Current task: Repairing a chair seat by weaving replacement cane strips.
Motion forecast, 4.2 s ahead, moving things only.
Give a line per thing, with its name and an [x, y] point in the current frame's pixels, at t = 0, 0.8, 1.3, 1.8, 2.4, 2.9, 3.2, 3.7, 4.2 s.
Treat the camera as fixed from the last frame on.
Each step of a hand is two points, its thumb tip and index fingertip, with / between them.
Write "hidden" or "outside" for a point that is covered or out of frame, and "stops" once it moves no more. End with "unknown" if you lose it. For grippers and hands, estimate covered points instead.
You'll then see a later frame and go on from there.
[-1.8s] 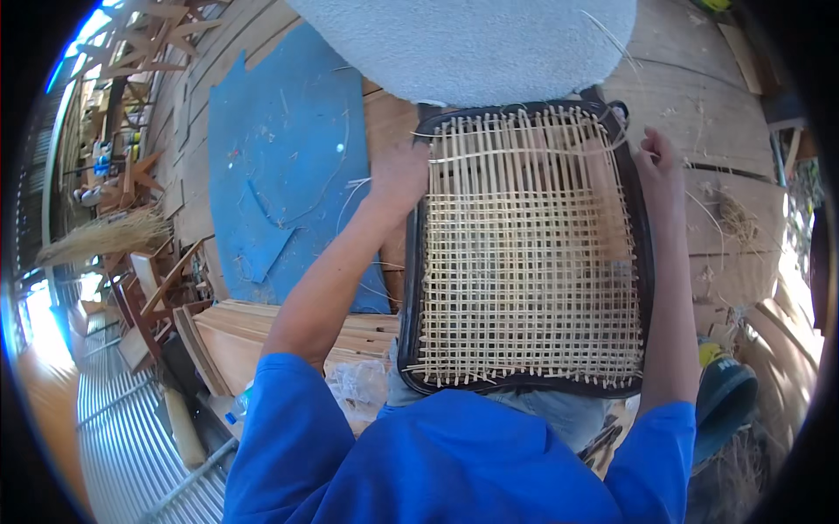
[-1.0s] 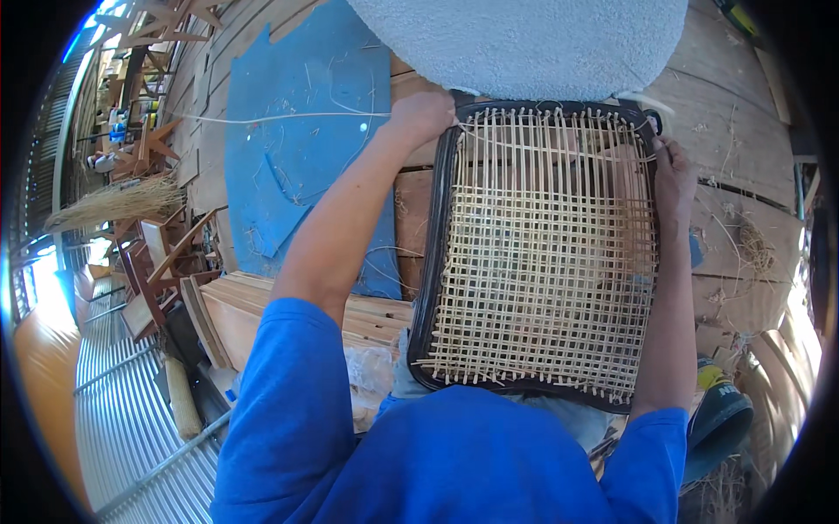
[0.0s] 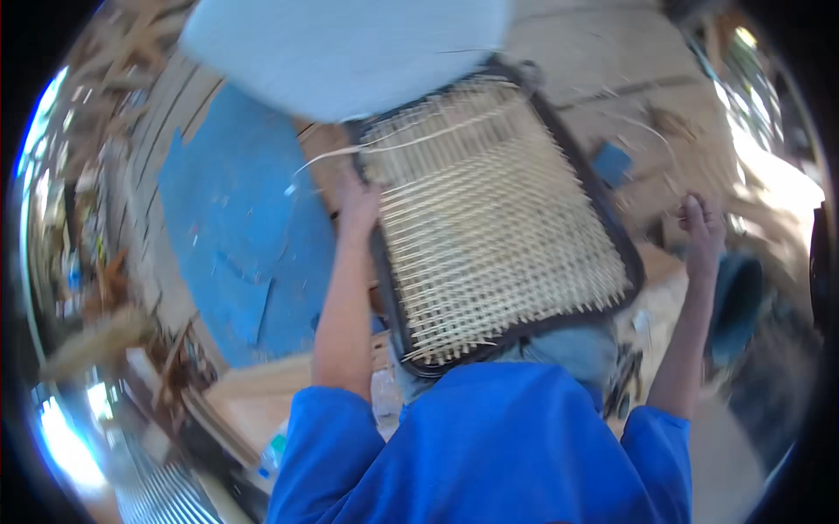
wooden chair with woven cane panel and grey cushion: [469, 177] [428, 150] [432, 153] [432, 151] [434, 152] [433, 148] [434, 146] [430, 148] [410, 144]
left hand: [378, 181]/[344, 158] [345, 162]/[338, 164] [350, 164]/[339, 163] [352, 163]/[338, 160] [352, 165]/[339, 161] [354, 167]/[339, 161] [354, 168]/[341, 163] [350, 168]/[340, 162] [340, 183]/[355, 188]
right hand: [688, 198]/[683, 188] [651, 373]/[661, 378] [646, 368]/[664, 387] [653, 366]/[672, 380] [655, 360]/[680, 371] [658, 350]/[681, 353] [656, 334]/[676, 334] [661, 347]/[683, 350] [659, 285]/[672, 277]

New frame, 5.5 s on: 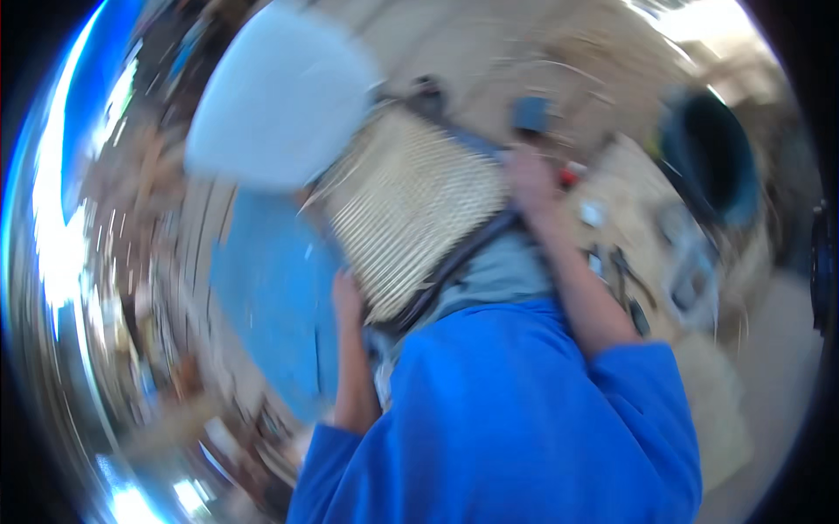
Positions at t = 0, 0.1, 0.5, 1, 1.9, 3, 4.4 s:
wooden chair with woven cane panel and grey cushion: [387, 190] [391, 185] [433, 160] [460, 155] [462, 150] [460, 155] [473, 151]
long loose cane strip: hidden hidden hidden [384, 333] [354, 320] [368, 330] [393, 301]
left hand: [353, 277]/[352, 270] [367, 287]/[362, 283] [370, 314]/[374, 312] [418, 320]/[424, 325] [361, 317]/[364, 316] [371, 329]/[372, 326] [385, 283]/[387, 282]
right hand: [508, 166]/[507, 157] [513, 156]/[512, 151] [542, 133]/[558, 129] [553, 148]/[584, 140] [550, 136]/[570, 145] [547, 139]/[570, 140] [562, 136]/[581, 142]

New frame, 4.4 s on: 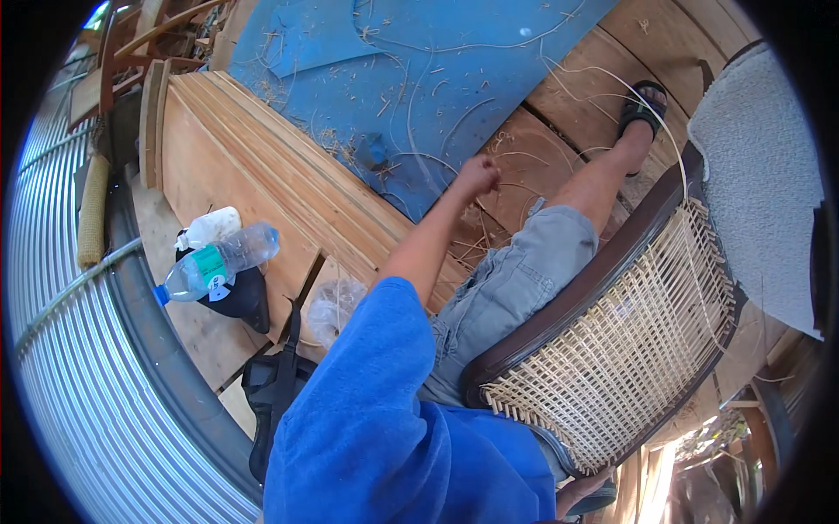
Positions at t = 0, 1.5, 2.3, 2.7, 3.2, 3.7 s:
long loose cane strip: [472, 186] [604, 418] [648, 336] [644, 345] [613, 357] [582, 290]
left hand: [497, 172]/[499, 172] [573, 426]/[575, 414] [601, 256]/[587, 237] [514, 158]/[494, 145] [411, 127]/[393, 121] [410, 115]/[402, 107]
right hand: [615, 467]/[611, 453] [581, 410]/[590, 378] [683, 393]/[678, 388] [681, 426]/[681, 421] [667, 444]/[668, 439] [665, 461]/[665, 452]

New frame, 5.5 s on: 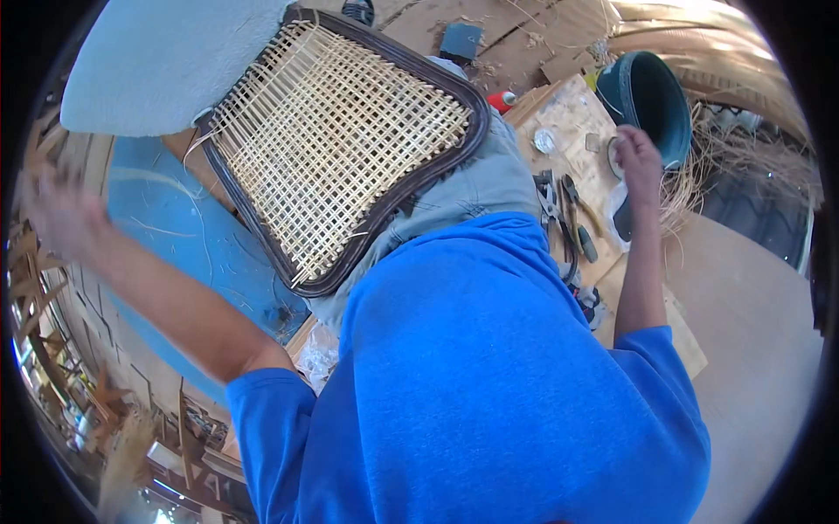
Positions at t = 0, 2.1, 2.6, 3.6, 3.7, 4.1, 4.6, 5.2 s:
long loose cane strip: hidden [440, 179] [443, 166] [386, 191] [378, 194] [344, 207] [367, 181] [364, 208]
black-handled knife: [585, 238] [603, 195] [491, 190] [456, 191] [465, 164] [528, 107] [446, 156] [438, 210]
left hand: [67, 177]/[64, 164] [469, 134]/[472, 132] [447, 170]/[454, 165] [363, 221]/[358, 240] [350, 234]/[343, 256] [264, 302]/[261, 320] [355, 205]/[357, 203] [352, 212]/[355, 218]
right hand: [619, 137]/[615, 130] [613, 185]/[614, 175] [485, 128]/[467, 130] [403, 159]/[423, 180] [424, 144]/[430, 156] [494, 72]/[485, 85] [410, 119]/[402, 130] [381, 181]/[376, 181]

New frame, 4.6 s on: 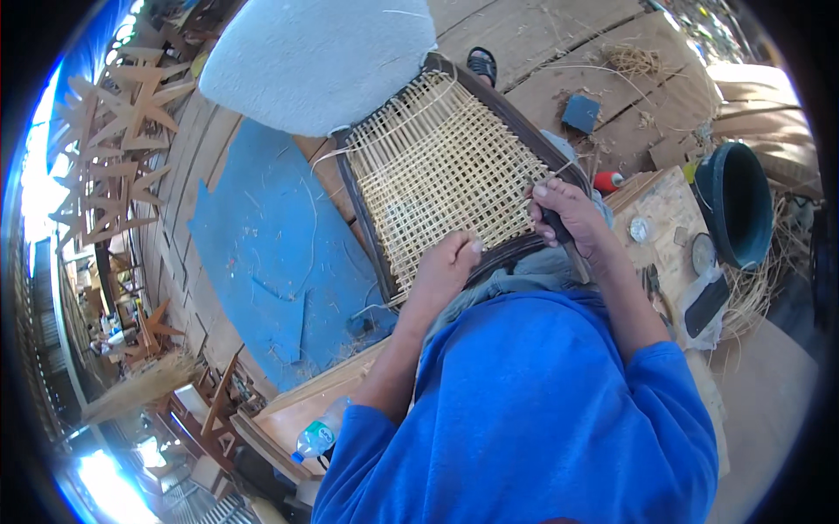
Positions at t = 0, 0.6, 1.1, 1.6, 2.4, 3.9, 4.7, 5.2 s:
long loose cane strip: [492, 232] [482, 253] [473, 253] [447, 252] [470, 246] [494, 243] [454, 274] [469, 264]
black-handled knife: [561, 233] [543, 276] [515, 282] [580, 208] [555, 230] [545, 243] [552, 272] [545, 259]
left hand: [476, 248]/[477, 247] [471, 253]/[472, 259] [470, 252]/[475, 258] [382, 299]/[384, 301] [455, 252]/[459, 258] [508, 223]/[507, 236] [459, 261]/[463, 277] [471, 268]/[475, 280]
right hand: [538, 190]/[529, 197] [502, 235]/[499, 233] [480, 262]/[478, 258] [564, 164]/[554, 167] [532, 187]/[523, 187] [516, 202]/[515, 207] [516, 252]/[508, 231] [505, 233]/[500, 223]

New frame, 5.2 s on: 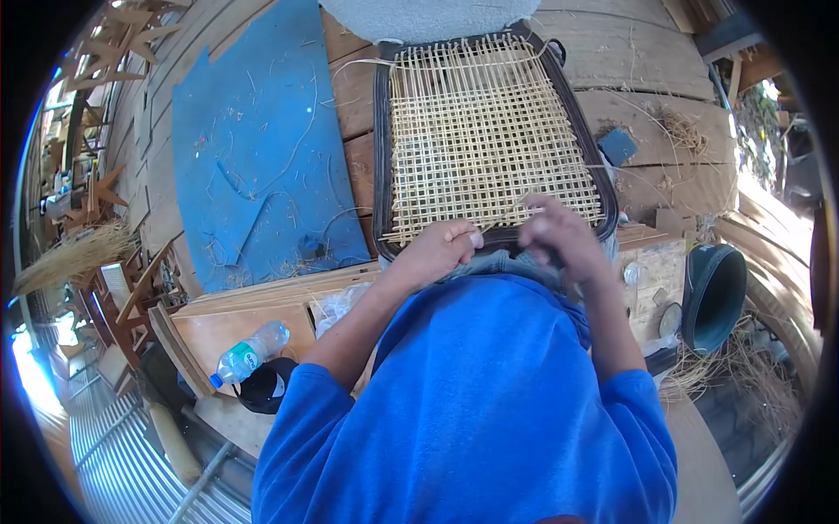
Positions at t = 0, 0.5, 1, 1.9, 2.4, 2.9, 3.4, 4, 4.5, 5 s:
long loose cane strip: [480, 234] [484, 233] [481, 237] [429, 219] [489, 199] [494, 212] [470, 263] [470, 227] [362, 137] [365, 152]
black-handled knife: [558, 262] [557, 260] [528, 271] [568, 219] [613, 219] [595, 230] [588, 231] [578, 232] hidden hidden
left hand: [480, 239]/[477, 252] [478, 232]/[479, 244] [480, 238]/[479, 250] [390, 189]/[382, 175] [490, 200]/[483, 202] [493, 216]/[487, 214] [500, 248]/[494, 247] [539, 207]/[534, 202] [363, 168]/[367, 169] [363, 197]/[373, 199]
right hand: [534, 221]/[526, 209] [537, 212]/[530, 201] [498, 234]/[492, 222] [558, 170]/[551, 180] [620, 169]/[604, 164] [604, 180]/[585, 177] [622, 164]/[612, 154] [568, 197]/[564, 182] [614, 150]/[619, 149] [613, 169]/[620, 174]

